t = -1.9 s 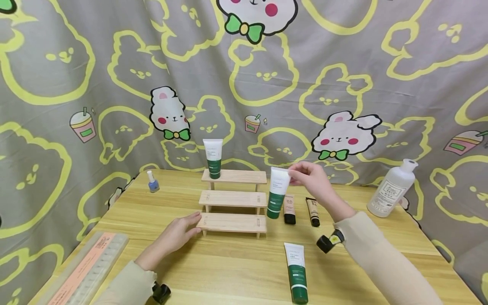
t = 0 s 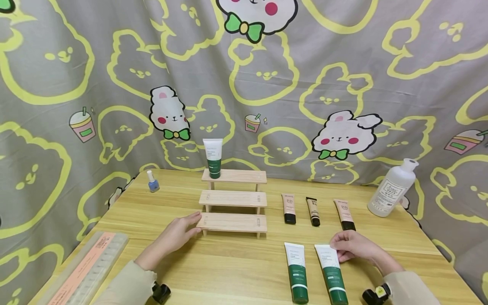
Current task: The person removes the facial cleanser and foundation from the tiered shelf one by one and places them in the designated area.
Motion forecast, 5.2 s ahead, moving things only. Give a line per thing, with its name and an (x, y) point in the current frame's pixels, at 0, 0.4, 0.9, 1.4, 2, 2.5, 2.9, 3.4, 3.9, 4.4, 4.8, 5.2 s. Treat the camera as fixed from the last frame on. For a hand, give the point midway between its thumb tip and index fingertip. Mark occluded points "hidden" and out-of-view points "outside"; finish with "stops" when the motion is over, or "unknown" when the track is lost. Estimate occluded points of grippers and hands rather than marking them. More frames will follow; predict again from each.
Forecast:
white and green facial cleanser tube: (213, 158) (213, 158) (213, 158) (213, 158) (213, 158) (213, 158) (213, 158) (213, 158) (214, 158) (215, 158) (217, 158) (229, 160)
right hand: (332, 249) (331, 250) (332, 250) (335, 235) (319, 186) (288, 163) (258, 150) (227, 141) (218, 141) (219, 142) (223, 143) (238, 143)

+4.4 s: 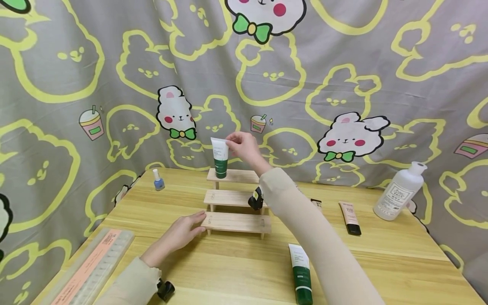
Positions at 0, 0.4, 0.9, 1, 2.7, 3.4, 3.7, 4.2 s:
white and green facial cleanser tube: (220, 158) (222, 158) (235, 160) (243, 161) (354, 245) (371, 275) (372, 278) (374, 278)
right hand: (225, 142) (229, 143) (244, 143) (252, 143) (362, 223) (375, 252) (373, 253) (372, 255)

